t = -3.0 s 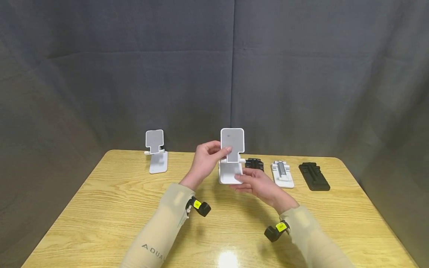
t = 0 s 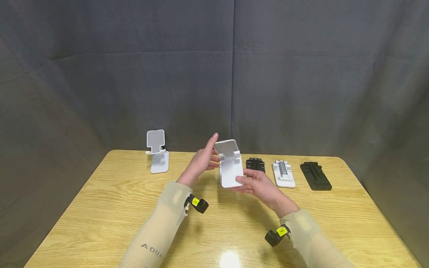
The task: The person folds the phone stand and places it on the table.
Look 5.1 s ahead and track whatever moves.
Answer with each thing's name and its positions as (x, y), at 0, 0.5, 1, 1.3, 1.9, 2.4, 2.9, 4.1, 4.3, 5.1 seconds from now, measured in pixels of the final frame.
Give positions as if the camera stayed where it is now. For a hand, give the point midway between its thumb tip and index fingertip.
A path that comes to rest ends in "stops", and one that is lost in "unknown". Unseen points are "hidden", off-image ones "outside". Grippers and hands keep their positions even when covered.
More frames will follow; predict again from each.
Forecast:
white folding phone stand: (230, 164) (237, 160) (239, 159) (238, 158) (237, 156) (236, 156) (227, 155) (199, 164) stops
left hand: (218, 145) (230, 158) (234, 161) (234, 161) (234, 162) (233, 164) (224, 161) (198, 167) (199, 168) (194, 171)
right hand: (235, 174) (239, 165) (245, 160) (243, 158) (238, 163) (238, 163) (236, 165) (248, 156) stops

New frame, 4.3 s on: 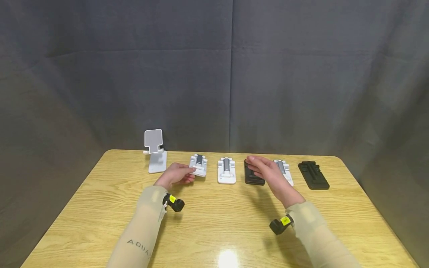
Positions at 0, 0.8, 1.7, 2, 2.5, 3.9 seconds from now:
left hand: (197, 168) (192, 171) (192, 171) (187, 162) (166, 144) (154, 140)

